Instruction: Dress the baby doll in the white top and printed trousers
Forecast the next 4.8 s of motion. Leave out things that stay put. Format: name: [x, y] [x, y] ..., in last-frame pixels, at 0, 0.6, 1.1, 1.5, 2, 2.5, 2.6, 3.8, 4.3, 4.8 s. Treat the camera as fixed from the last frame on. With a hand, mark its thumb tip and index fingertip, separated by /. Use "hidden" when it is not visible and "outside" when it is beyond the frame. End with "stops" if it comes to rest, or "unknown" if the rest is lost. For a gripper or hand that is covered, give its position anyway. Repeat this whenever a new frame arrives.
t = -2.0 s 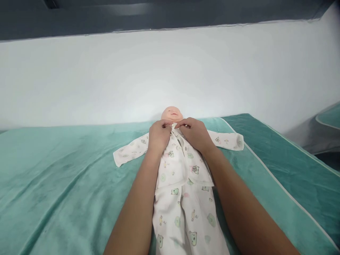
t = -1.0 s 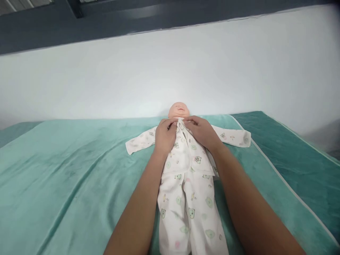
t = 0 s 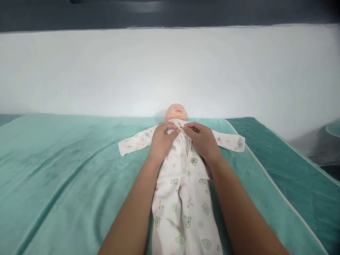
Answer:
left hand: [178, 130]/[178, 130] [177, 129]/[179, 129] [178, 129]/[179, 132] [179, 130]/[180, 134] [178, 132]/[180, 135] [181, 129]/[181, 135] [181, 130]/[180, 134] [185, 141]/[179, 145] [185, 138]/[178, 142] [183, 141]/[182, 138]
right hand: [184, 128]/[182, 131] [186, 128]/[183, 129] [184, 132]/[181, 130] [181, 136]/[181, 132] [182, 139]/[181, 132] [182, 139]/[178, 125] [182, 140]/[178, 124] [183, 136]/[192, 148] [181, 134]/[187, 148] [182, 129]/[187, 141]

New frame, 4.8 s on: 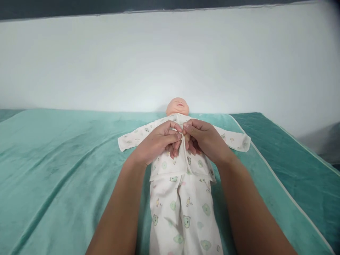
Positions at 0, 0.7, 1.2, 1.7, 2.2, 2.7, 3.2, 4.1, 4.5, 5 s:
white printed baby top: [182, 152] [182, 152] [181, 152] [181, 149] [181, 150] [182, 149] [182, 148] [181, 142] [184, 147] [184, 147]
left hand: [184, 137]/[182, 134] [179, 142]/[179, 137] [181, 143]/[179, 139] [166, 123]/[166, 123] [172, 126]/[182, 115] [172, 126]/[180, 116] [160, 133]/[165, 126] [116, 144]/[123, 132] [120, 156]/[120, 148] [142, 241]/[141, 210]
right hand: [182, 123]/[188, 137] [181, 123]/[186, 137] [179, 133]/[182, 136] [194, 119]/[193, 119] [184, 124]/[175, 122] [184, 123]/[175, 120] [202, 128]/[197, 122] [241, 149]/[239, 140] [243, 166]/[246, 153] outside

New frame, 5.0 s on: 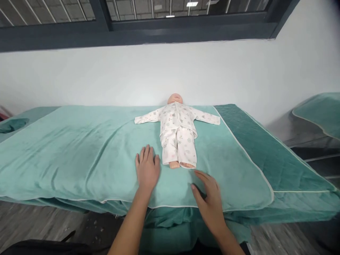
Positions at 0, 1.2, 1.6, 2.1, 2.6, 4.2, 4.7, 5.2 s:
left hand: [156, 156]/[155, 147] [162, 163]/[160, 164] [167, 163]/[166, 165] [171, 166]/[166, 165] [169, 167]/[165, 167] [67, 224]/[61, 220] unknown
right hand: [194, 185]/[194, 173] [184, 162]/[180, 161] [181, 165]/[174, 156] [179, 166]/[176, 167] [198, 170]/[191, 159] [209, 154]/[207, 152] [209, 158]/[206, 155] [200, 157]/[195, 149]

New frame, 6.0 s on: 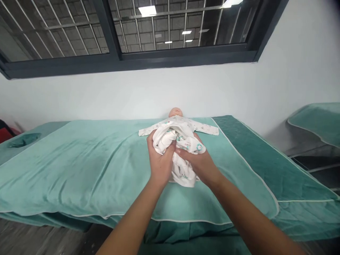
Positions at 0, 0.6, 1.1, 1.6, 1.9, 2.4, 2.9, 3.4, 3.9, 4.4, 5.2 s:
white printed baby top: [183, 122] [183, 122] [177, 122] [177, 120] [177, 119] [176, 119] [176, 119] [177, 119] [177, 117] stops
bundle of white clothes with teal prints: [179, 147] [226, 157] [237, 158] stops
left hand: [173, 141]/[160, 130] [168, 133]/[169, 131] [174, 115]/[178, 115] [174, 116]/[176, 115] [173, 116]/[176, 115] [173, 118]/[178, 115] [173, 117]/[178, 114] [173, 118]/[178, 113] [174, 116]/[178, 114] [175, 119]/[177, 116] [174, 118]/[175, 116]
right hand: [177, 148]/[179, 132] [223, 156]/[228, 140] [176, 116]/[175, 115] [177, 116]/[175, 114] [177, 116]/[174, 113] [176, 117]/[174, 113] [176, 117]/[175, 114] [176, 117]/[176, 113] [182, 116]/[178, 115] [183, 117]/[178, 118] [177, 118]/[175, 119]

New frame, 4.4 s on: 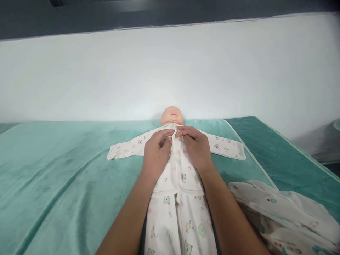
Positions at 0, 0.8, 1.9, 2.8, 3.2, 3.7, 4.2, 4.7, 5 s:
left hand: [170, 139]/[175, 132] [168, 137]/[171, 132] [169, 137]/[173, 137] [175, 155]/[175, 155] [173, 152]/[176, 153] [172, 150]/[177, 153] [174, 149]/[175, 151] [177, 150]/[177, 153] [177, 153]/[182, 153]
right hand: [186, 136]/[177, 138] [175, 137]/[172, 138] [181, 136]/[175, 132] [183, 133]/[180, 130] [183, 133]/[180, 131] [180, 132]/[176, 137] [176, 133]/[173, 142] [176, 132]/[173, 147] [178, 130]/[175, 143]

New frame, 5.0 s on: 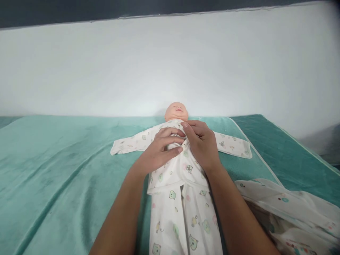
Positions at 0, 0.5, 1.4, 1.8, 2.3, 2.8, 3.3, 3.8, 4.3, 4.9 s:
white printed baby top: [180, 157] [180, 157] [180, 157] [180, 157] [178, 157] [181, 151] [177, 154] [179, 151] [148, 154] [147, 156]
left hand: [183, 148]/[188, 148] [187, 149]/[186, 150] [188, 148]/[181, 150] [188, 147]/[180, 150] [179, 137]/[169, 144] [138, 140]/[140, 132] [155, 130]/[157, 128] [139, 133]/[141, 129] [141, 132]/[141, 130] [137, 133]/[138, 138]
right hand: [185, 125]/[180, 139] [183, 125]/[180, 140] [183, 126]/[178, 140] [180, 128]/[176, 142] [202, 116]/[195, 131] [240, 110]/[231, 126] [198, 136]/[190, 126] [212, 132]/[203, 130] [150, 137]/[150, 137] [151, 136]/[155, 134]

